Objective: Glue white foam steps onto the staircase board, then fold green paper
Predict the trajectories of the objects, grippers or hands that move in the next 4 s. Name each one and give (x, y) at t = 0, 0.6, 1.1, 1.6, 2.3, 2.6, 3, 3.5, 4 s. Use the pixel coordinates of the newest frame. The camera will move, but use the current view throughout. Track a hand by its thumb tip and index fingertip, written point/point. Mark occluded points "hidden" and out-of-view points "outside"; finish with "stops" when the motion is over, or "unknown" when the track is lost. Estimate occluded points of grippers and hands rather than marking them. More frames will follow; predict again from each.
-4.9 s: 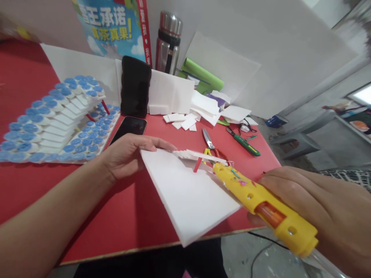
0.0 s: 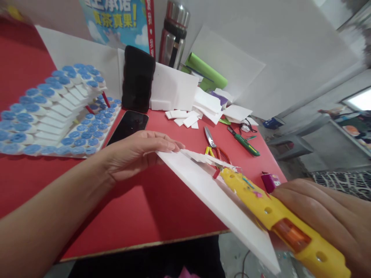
white foam staircase board: (212, 193) (209, 188) (207, 184) (202, 155) (192, 134) (190, 134) (189, 134) (192, 134) (195, 136)
yellow hot glue gun: (278, 220) (277, 217) (283, 220) (260, 171) (249, 148) (246, 149) (246, 151) (247, 152) (251, 150)
left hand: (180, 149)/(180, 149) (180, 148)/(181, 147) (178, 147)/(180, 147) (172, 138)/(175, 135) (168, 128)/(168, 121) (161, 126)/(164, 122) (159, 126)/(164, 122) (164, 128)/(165, 121) (170, 130)/(169, 123)
right hand: (290, 219)/(269, 203) (287, 218)/(268, 202) (267, 226)/(263, 198) unknown

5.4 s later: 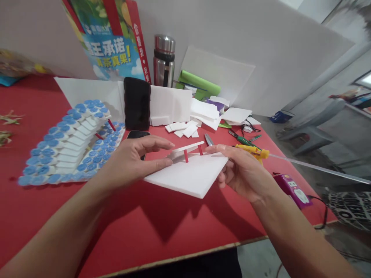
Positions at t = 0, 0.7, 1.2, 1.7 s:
white foam staircase board: (188, 171) (177, 175) (177, 175) (179, 166)
left hand: (174, 160)/(173, 149) (170, 159)/(170, 157) (171, 159)/(170, 156) (168, 181)/(170, 139)
right hand: (215, 147)/(206, 152) (209, 145)/(196, 151) (209, 145)/(196, 151) (215, 143)/(205, 149)

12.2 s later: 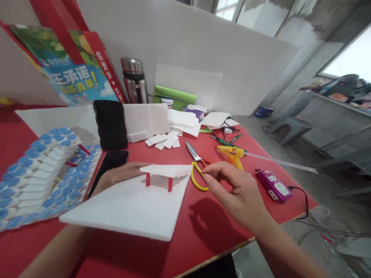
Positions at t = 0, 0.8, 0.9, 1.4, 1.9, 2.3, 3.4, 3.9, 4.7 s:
white foam staircase board: hidden (165, 186) (175, 176) (174, 198) (170, 188) (169, 187) (171, 189) (169, 190) (168, 193)
right hand: (206, 177)/(203, 180) (197, 210)/(184, 199) (205, 182)/(194, 186) (180, 149)/(186, 156) (145, 155)/(155, 159) (179, 160)/(175, 159) (185, 176)/(178, 170) stops

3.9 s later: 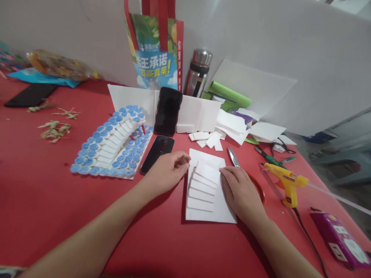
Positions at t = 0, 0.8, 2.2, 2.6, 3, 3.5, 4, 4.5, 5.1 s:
small white foam strip: hidden hidden (203, 133) (219, 146) (238, 165) (236, 183) (187, 149) (182, 156) (183, 161)
left hand: (191, 165)/(193, 165) (183, 179)/(192, 177) (201, 136)/(201, 132) (217, 152)/(219, 141) (237, 169)/(233, 165) (236, 188)/(233, 179) (193, 155)/(190, 144) (185, 164)/(184, 158) (187, 166)/(185, 161)
right hand: (225, 179)/(218, 170) (226, 180)/(218, 172) (225, 174)/(221, 178) (238, 167)/(231, 161) (246, 169)/(238, 171) (246, 180)/(241, 170) (229, 175)/(225, 166) (222, 179)/(218, 175) (221, 180)/(218, 175)

